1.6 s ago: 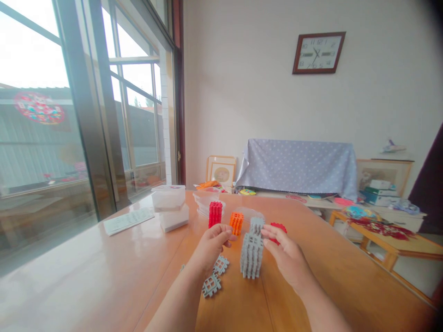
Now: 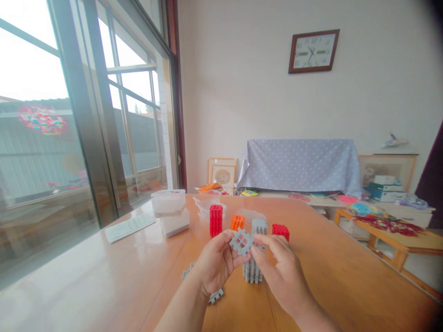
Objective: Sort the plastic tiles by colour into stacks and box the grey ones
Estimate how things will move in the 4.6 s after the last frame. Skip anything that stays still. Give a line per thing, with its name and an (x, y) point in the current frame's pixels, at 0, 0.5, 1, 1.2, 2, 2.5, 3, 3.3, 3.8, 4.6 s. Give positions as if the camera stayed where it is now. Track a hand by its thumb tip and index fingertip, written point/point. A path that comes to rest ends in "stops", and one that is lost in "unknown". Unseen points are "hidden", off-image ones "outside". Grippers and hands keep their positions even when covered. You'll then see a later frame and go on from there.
grey plastic tile: (242, 243) (254, 252) (252, 241) (255, 236) (255, 241) (256, 241) (256, 241) (256, 241) hidden hidden
grey plastic tile: hidden (206, 253) (206, 253) (206, 253) (206, 253) (213, 255) (229, 244) (243, 235) (260, 233) (252, 247)
left hand: (234, 233)/(239, 237) (248, 252)/(249, 252) (242, 241)/(239, 245) (238, 234)/(239, 240) (237, 235)/(238, 241) (211, 243)/(210, 238) (217, 253)/(219, 238) (240, 250)/(238, 223) (254, 249)/(250, 239) (244, 244)/(245, 243)
right hand: (257, 250)/(255, 241) (262, 247)/(255, 241) (258, 253)/(258, 232) (262, 248)/(264, 231) (264, 247)/(263, 234) (269, 238)/(266, 239) (272, 237)/(268, 239) (274, 238)/(268, 243) (270, 241)/(266, 251) (261, 260)/(256, 237)

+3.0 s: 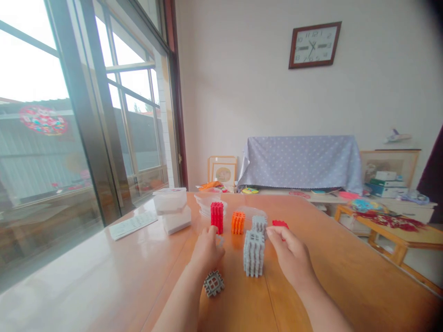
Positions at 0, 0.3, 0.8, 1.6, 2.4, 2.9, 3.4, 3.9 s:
grey plastic tile: (230, 240) (242, 231) (258, 228) (251, 242) (255, 235) stops
grey plastic tile: (214, 284) (214, 284) (214, 284) (214, 284) (214, 284) (214, 284) (214, 284) (230, 264)
left hand: (218, 249)/(220, 235) (240, 245)/(238, 219) (253, 243)/(249, 234) (243, 239)/(245, 239) (231, 228)/(231, 232) (223, 226)/(222, 228) (222, 256)/(208, 243) (225, 275)/(230, 257)
right hand: (271, 232)/(268, 234) (272, 234)/(267, 238) (268, 236)/(265, 246) (260, 255)/(255, 233) (263, 243)/(262, 228) (274, 233)/(272, 237) (274, 239)/(273, 246) (273, 237)/(272, 248)

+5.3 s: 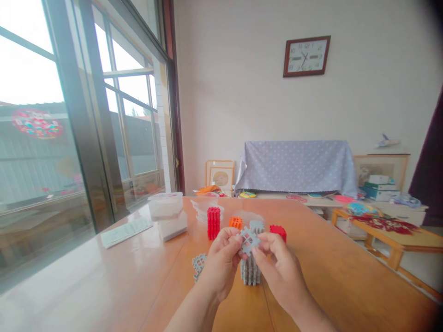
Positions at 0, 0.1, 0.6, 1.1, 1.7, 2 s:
left hand: (241, 236)/(240, 238) (243, 238)/(240, 242) (243, 240)/(237, 243) (244, 243)/(241, 248) (221, 228)/(235, 231) (222, 231)/(237, 228)
right hand: (258, 251)/(258, 242) (260, 248)/(259, 241) (254, 253)/(260, 231) (258, 252)/(260, 230) (261, 246)/(261, 233) (264, 242)/(263, 227)

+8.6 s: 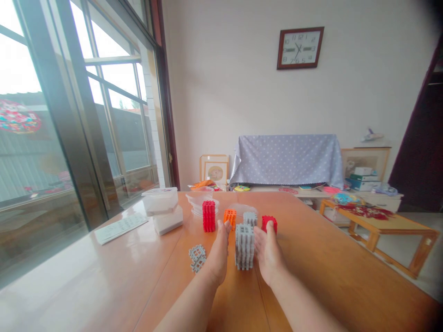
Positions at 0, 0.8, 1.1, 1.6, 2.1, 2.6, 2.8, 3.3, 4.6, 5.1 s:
grey plastic tile: (218, 251) (221, 252) (217, 241) (219, 224) (222, 230) (242, 226) stops
left hand: (220, 224)/(231, 221) (217, 259)/(217, 255) (216, 240)/(215, 247) (213, 226)/(215, 230) (214, 228)/(217, 234) (210, 222)/(216, 224) (210, 222)/(215, 225) (209, 223)/(214, 225) (179, 222)/(184, 226) (193, 220)/(199, 229)
right hand: (271, 226)/(252, 225) (274, 222)/(261, 220) (277, 221)/(266, 220) (240, 234)/(246, 213) (232, 240)/(230, 220) (252, 234)/(249, 221) (250, 235)/(247, 223) (252, 234)/(249, 221) (186, 275)/(186, 255) (206, 274)/(197, 263)

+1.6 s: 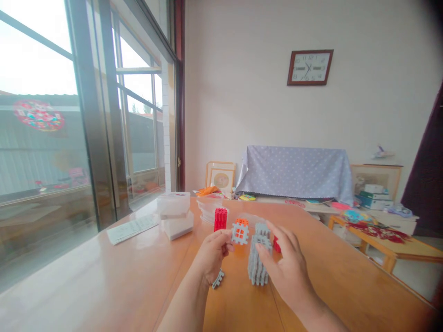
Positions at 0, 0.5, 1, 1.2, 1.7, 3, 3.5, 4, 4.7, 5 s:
grey plastic tile: (240, 233) (244, 239) (263, 238) (262, 238) (262, 238) (261, 240) (261, 240) hidden hidden hidden
grey plastic tile: (218, 279) (218, 279) (218, 279) (218, 279) (218, 279) (207, 272) (219, 277) (244, 264) (244, 249) (246, 249)
left hand: (233, 235)/(234, 239) (235, 236)/(237, 243) (230, 230)/(233, 233) (229, 231)/(232, 234) (228, 231)/(231, 234) (194, 228)/(198, 233) (209, 227)/(214, 236) (230, 236)/(232, 245) (238, 242)/(237, 245) (240, 248)/(238, 249)
right hand: (263, 246)/(268, 223) (253, 251)/(251, 230) (273, 246)/(268, 233) (272, 247)/(266, 235) (274, 246)/(268, 232) (203, 284)/(202, 263) (223, 285)/(213, 273) (249, 254)/(252, 239) (256, 252)/(256, 250) (256, 257)/(257, 240)

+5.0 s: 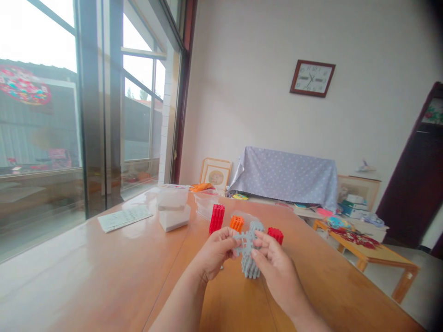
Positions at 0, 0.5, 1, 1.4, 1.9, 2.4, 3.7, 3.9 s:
grey plastic tile: (246, 243) (252, 245) (259, 231) (259, 232) (259, 233) (259, 233) hidden hidden
grey plastic tile: (218, 264) (218, 264) (218, 264) (218, 264) (218, 264) (213, 257) (250, 236) (263, 226)
left hand: (241, 241)/(238, 242) (243, 236)/(243, 244) (237, 232)/(237, 235) (234, 229)/(235, 233) (207, 220)/(208, 224) (208, 222)/(208, 224) (234, 228)/(235, 234) (227, 220)/(236, 228)
right hand: (255, 251)/(255, 236) (262, 256)/(258, 242) (271, 240)/(266, 233) (271, 240)/(267, 230) (228, 272)/(220, 268) (219, 254)/(217, 264) (254, 247)/(256, 228) (272, 232)/(270, 220)

